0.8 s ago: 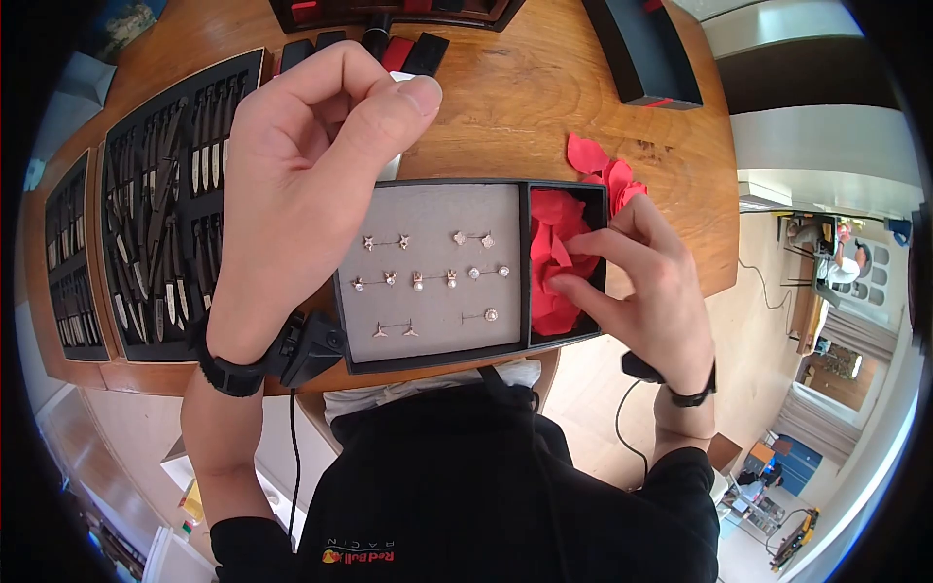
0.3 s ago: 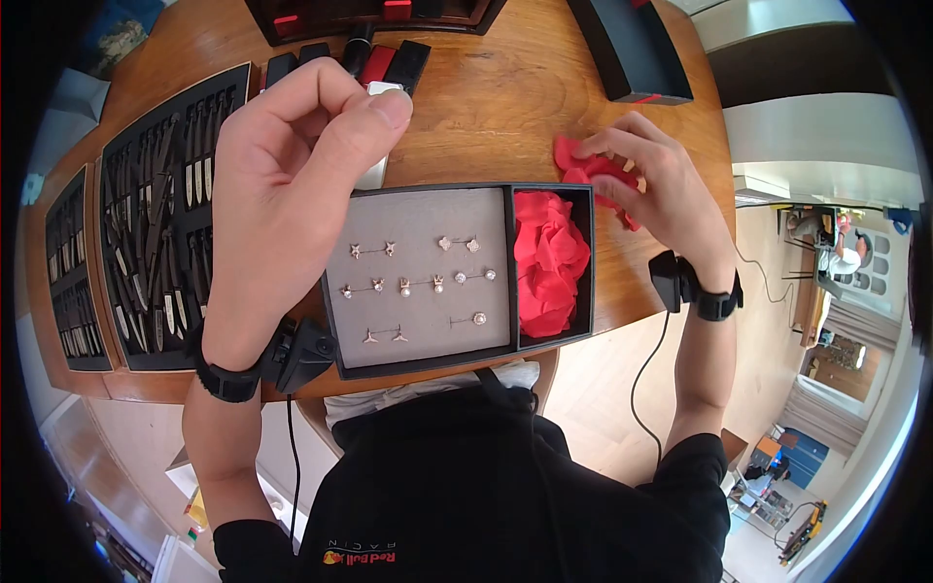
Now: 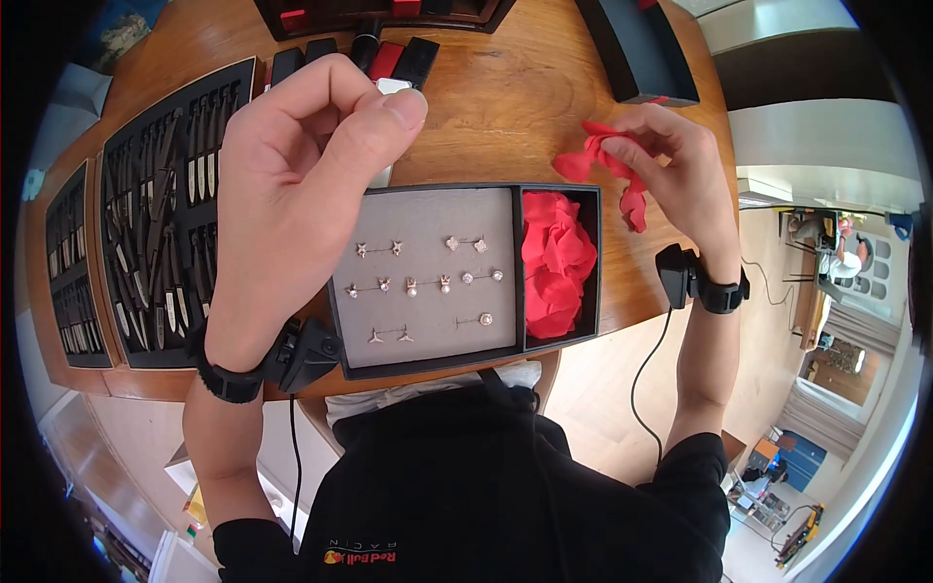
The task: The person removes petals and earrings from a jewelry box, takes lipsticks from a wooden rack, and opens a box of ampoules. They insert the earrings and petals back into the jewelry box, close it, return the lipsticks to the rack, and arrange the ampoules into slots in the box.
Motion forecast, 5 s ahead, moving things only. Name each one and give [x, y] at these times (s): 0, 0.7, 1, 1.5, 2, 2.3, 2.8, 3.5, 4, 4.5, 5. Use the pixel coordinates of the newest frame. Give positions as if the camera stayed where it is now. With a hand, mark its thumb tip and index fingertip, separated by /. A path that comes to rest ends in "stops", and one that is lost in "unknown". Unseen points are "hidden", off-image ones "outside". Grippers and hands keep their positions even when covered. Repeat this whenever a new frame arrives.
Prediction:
bunch of red petals: [605, 153] [564, 258] [556, 266] [559, 270] [559, 270] [559, 270] [559, 270] [541, 271] [541, 269] [551, 270] [557, 274]
single red petal: [569, 166] [572, 160] [572, 160] [572, 160] [582, 167] [608, 155] [579, 219] hidden hidden hidden hidden
small clump of red petals: [633, 208] [633, 208] [633, 208] [632, 200] [634, 174] [635, 151] hidden hidden hidden hidden hidden
right hand: [608, 147]/[609, 135] [567, 266]/[574, 207] [567, 298]/[562, 279] [639, 216]/[646, 188] [599, 190]/[564, 161] [602, 171]/[603, 154] [588, 240]/[582, 213] [558, 281]/[538, 249] [558, 285]/[538, 258] [551, 327]/[552, 304] [642, 105]/[647, 85]

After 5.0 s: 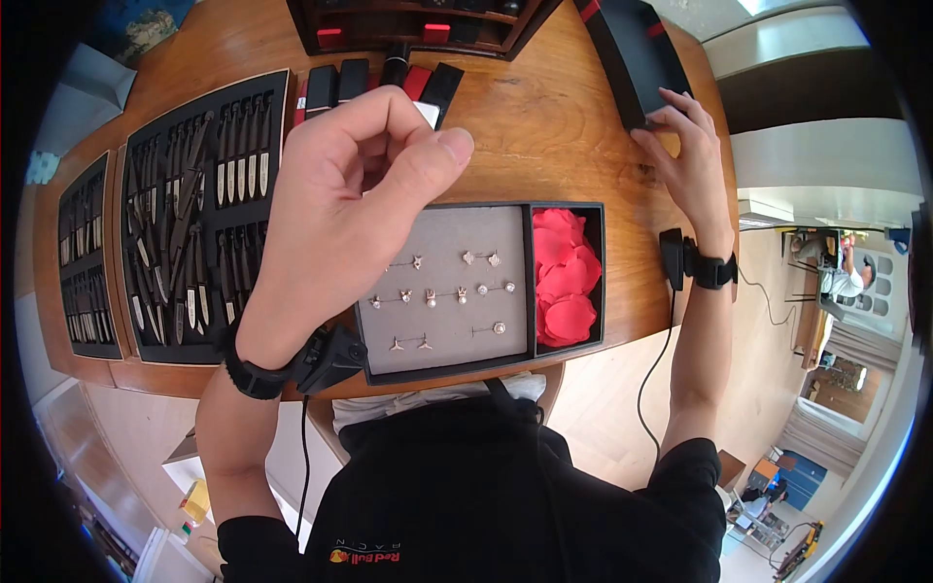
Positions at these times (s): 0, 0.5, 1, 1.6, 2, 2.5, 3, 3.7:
dark jewelry box lid with red ribbon: [639, 61] [714, 190] [494, 286] [487, 294] [516, 308] [590, 267] [634, 72] [624, 4]
black jewelry box with earrings: [481, 289] [481, 289] [482, 295] [483, 302] [513, 312] [580, 274] [624, 80] hidden
left hand: [462, 143]/[419, 182] [487, 154]/[481, 120] [368, 304]/[318, 222] [384, 298]/[346, 233] [408, 341]/[378, 293] [522, 353]/[498, 259] [451, 360]/[448, 333] [390, 290]/[367, 221]
right hand: [648, 132]/[653, 112] [820, 267]/[806, 222] [639, 183]/[595, 167] [604, 214]/[588, 194] [635, 269]/[621, 255] [566, 417]/[622, 314] [617, 149]/[661, 99] outside

